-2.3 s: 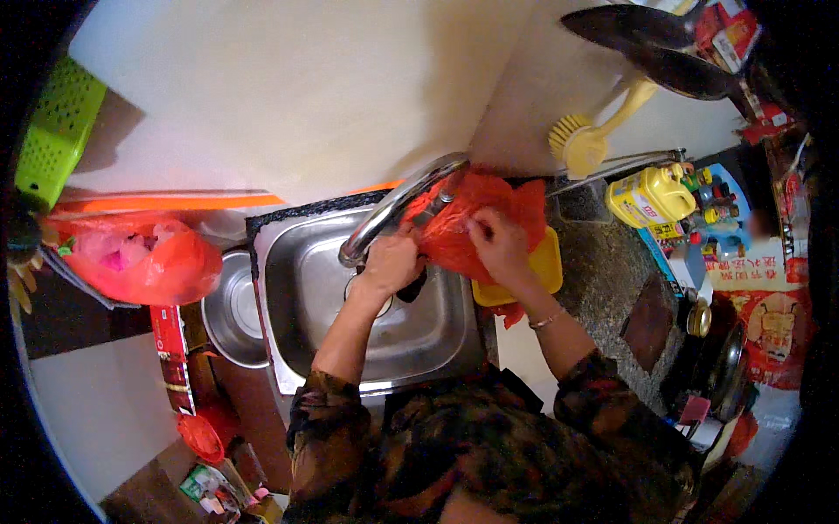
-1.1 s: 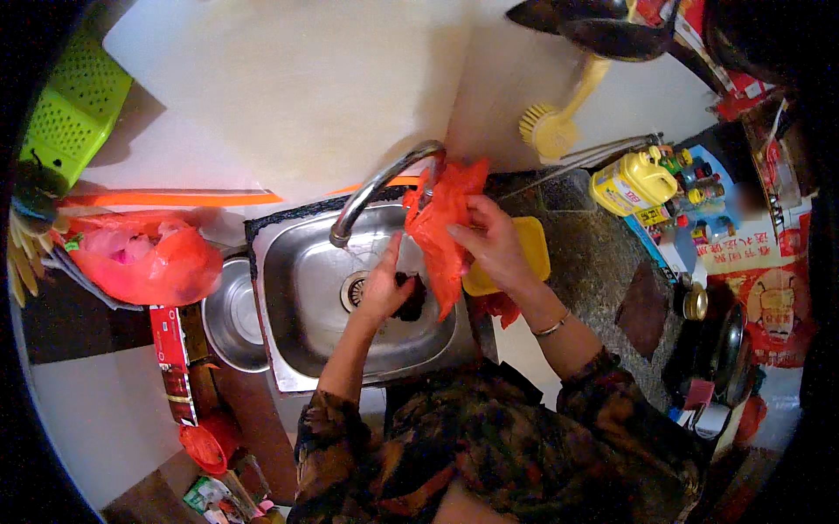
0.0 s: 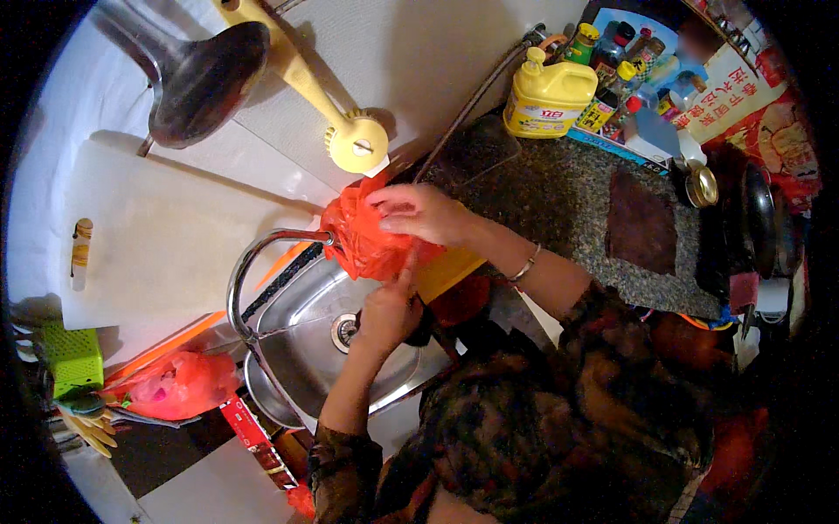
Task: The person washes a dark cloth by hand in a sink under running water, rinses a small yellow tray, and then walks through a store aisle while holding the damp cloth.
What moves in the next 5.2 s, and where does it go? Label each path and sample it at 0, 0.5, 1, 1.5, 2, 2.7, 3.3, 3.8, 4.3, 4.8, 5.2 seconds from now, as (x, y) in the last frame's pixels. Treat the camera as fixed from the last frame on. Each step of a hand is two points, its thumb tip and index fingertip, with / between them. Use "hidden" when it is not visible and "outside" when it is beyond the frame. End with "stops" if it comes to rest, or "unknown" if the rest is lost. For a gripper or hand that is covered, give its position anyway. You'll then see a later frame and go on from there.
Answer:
red plastic bag: (370, 233) (387, 229) (387, 229) (387, 229) (366, 235) (312, 272) (356, 279) (342, 268) stops
dark crumpled washcloth: (419, 325) (347, 334) (320, 351) (317, 362) (345, 336) (315, 346) (365, 372) (373, 375) (391, 336) (337, 364) (329, 384)
small yellow plastic tray: (443, 266) (441, 257) (433, 298) (359, 350) (377, 337) (447, 239) (439, 238) stops
left hand: (411, 303)/(410, 253) (327, 311)/(323, 301) (297, 331)/(296, 324) (298, 346)/(293, 339) (322, 320)/(316, 312) (266, 337)/(276, 325) (325, 358)/(334, 352) (337, 364)/(342, 356) (360, 340)/(356, 321) (313, 361)/(335, 330) (304, 369)/(319, 354)
right hand: (387, 221)/(376, 200) (471, 239)/(475, 227) (475, 282)/(475, 267) (379, 336)/(370, 327) (400, 322)/(394, 308) (490, 229)/(492, 218) (392, 276)/(393, 252) (356, 340)/(341, 312) (387, 338)/(380, 316) (360, 396)/(325, 367) (325, 395)/(326, 384)

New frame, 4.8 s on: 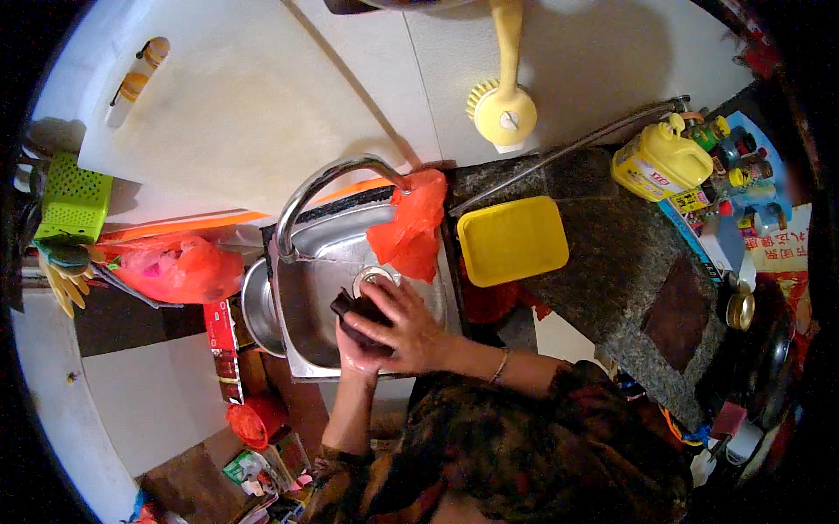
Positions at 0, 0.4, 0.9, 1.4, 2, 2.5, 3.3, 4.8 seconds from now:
dark crumpled washcloth: (363, 318) (339, 332) (404, 302) (472, 268) (568, 238) (469, 176) (464, 178) (464, 181)
small yellow plastic tray: (513, 241) (513, 241) (513, 241) (513, 241) (513, 241) (513, 241) (519, 248) (543, 255)
left hand: (339, 304)/(375, 283) (319, 306)/(340, 297) (340, 296)/(355, 286) (426, 252)/(416, 223) (442, 189)/(442, 171) (476, 287)/(460, 262) (494, 300)/(476, 271) (515, 293)/(502, 283)
right hand: (371, 359)/(351, 317) (332, 343)/(338, 331) (338, 316)/(338, 304) (474, 277)/(477, 250) (571, 243)/(589, 211) (483, 187)/(466, 160) (471, 184)/(472, 184) (482, 191)/(452, 188)

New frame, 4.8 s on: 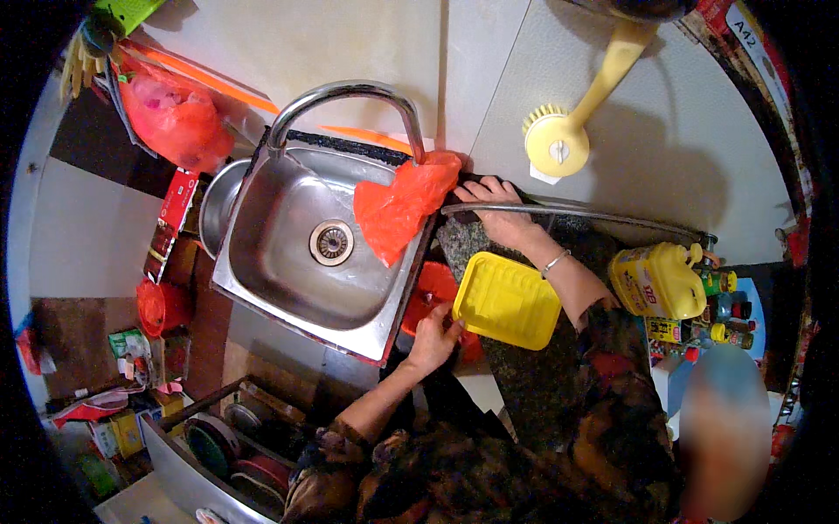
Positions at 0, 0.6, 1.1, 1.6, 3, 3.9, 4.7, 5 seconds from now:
dark crumpled washcloth: (475, 193) (502, 210) (502, 233) (478, 216) (479, 206) (499, 244) (475, 197) (474, 191)
small yellow plastic tray: (507, 300) (507, 299) (513, 302) (514, 320) (505, 316) (505, 316) (501, 320) (500, 322)
left hand: (461, 320)/(454, 305) (462, 327)/(456, 315) (467, 330)/(461, 323) (470, 335)/(464, 333) (464, 333)/(458, 331) (459, 331)/(452, 327) (449, 340)/(444, 339) (447, 338)/(441, 337)
right hand: (485, 211)/(461, 192) (492, 227)/(475, 201) (507, 248)/(486, 227) (495, 236)/(476, 216) (480, 222)/(463, 206) (509, 250)/(496, 228) (468, 219)/(461, 201) (460, 209)/(457, 190)

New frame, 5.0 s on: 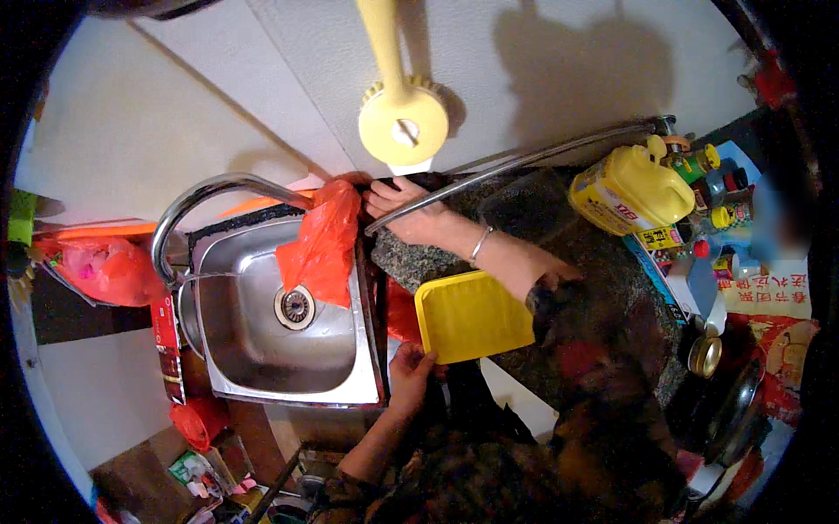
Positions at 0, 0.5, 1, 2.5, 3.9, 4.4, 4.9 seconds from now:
red plastic bag: (323, 245) (323, 245) (323, 245) (304, 215) (303, 210) (300, 212) (308, 206)
dark crumpled washcloth: (391, 196) (404, 196) (406, 203) (398, 258) (387, 205) (374, 224) (359, 227)
small yellow plastic tray: (476, 316) (476, 314) (479, 315) (499, 294) stops
left hand: (433, 352)/(428, 353) (431, 352)/(426, 353) (435, 352)/(430, 351) (303, 262)/(305, 241) (291, 261)/(299, 242) (299, 264)/(303, 241) (301, 261)/(304, 237)
right hand: (386, 221)/(374, 204) (395, 226)/(376, 213) (397, 229)/(384, 213) (402, 264)/(403, 260) (401, 194)/(410, 177) (371, 206)/(372, 189) (352, 247)/(356, 235)

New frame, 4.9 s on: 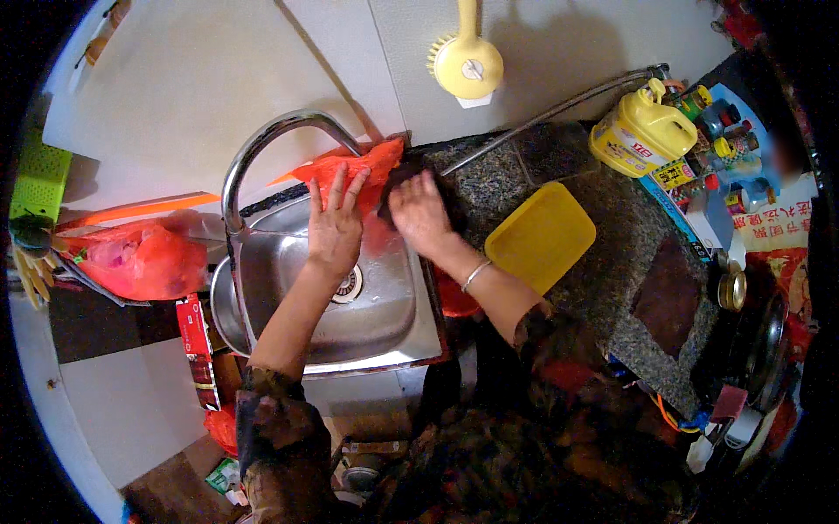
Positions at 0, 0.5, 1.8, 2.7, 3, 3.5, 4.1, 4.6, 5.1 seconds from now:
red plastic bag: (357, 170) (352, 178) (384, 194) (382, 191) (380, 193) (384, 212) stops
dark crumpled washcloth: (406, 187) (414, 199) (408, 193) (423, 201) (422, 202) (504, 172) (557, 101) (440, 158) (504, 135)
left hand: (353, 222)/(355, 200) (359, 230)/(364, 192) (370, 208)/(363, 202) (394, 232)/(377, 226) (389, 242)/(369, 230) (401, 245)/(387, 236) (400, 249)/(388, 240) (386, 247)/(376, 239) (383, 246)/(374, 237)
right hand: (401, 206)/(404, 195) (428, 189)/(430, 165) (402, 164)/(394, 147) (406, 170)/(408, 162) (417, 178)/(410, 165) (544, 158)/(522, 147) (580, 98)/(582, 99) (457, 155)/(476, 148) (527, 125)/(529, 118)

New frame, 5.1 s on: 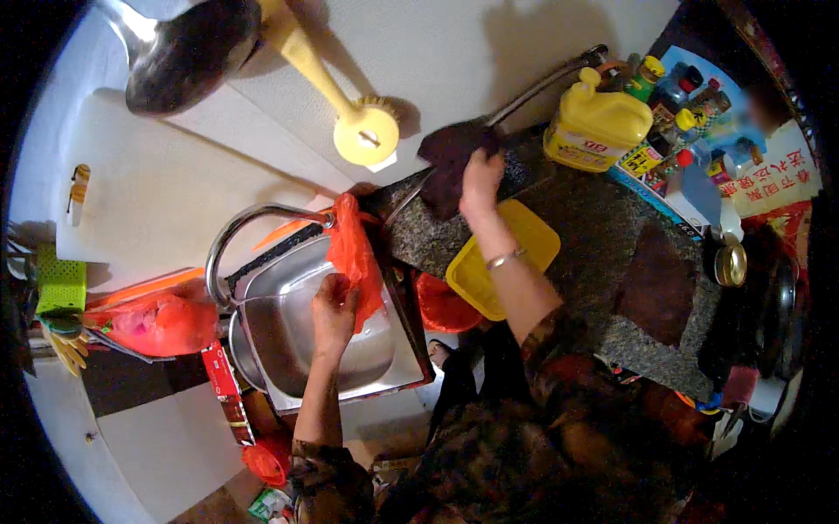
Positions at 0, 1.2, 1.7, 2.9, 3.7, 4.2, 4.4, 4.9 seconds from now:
red plastic bag: (353, 258) (359, 259) (359, 259) (359, 259) (359, 259) (362, 253) (373, 243) (411, 221)
dark crumpled washcloth: (454, 162) (411, 224) (399, 219) (438, 257) (590, 323) (575, 303) (546, 310) (546, 310)
small yellow plastic tray: (503, 259) (503, 259) (510, 288) (368, 375) (449, 255) (448, 275) stops
left hand: (355, 290)/(347, 283) (475, 321)/(451, 305) (479, 313)/(477, 311) (353, 401)/(357, 394) (448, 288)/(449, 286) (390, 293)/(381, 294) (419, 229)/(413, 232) (397, 284)/(382, 265)
right hand: (472, 148)/(477, 138) (432, 243)/(433, 200) (415, 229)/(401, 214) (407, 271)/(400, 261) (605, 310)/(591, 293) (593, 281)/(583, 254) (554, 272)/(555, 232) (443, 166)/(455, 164)

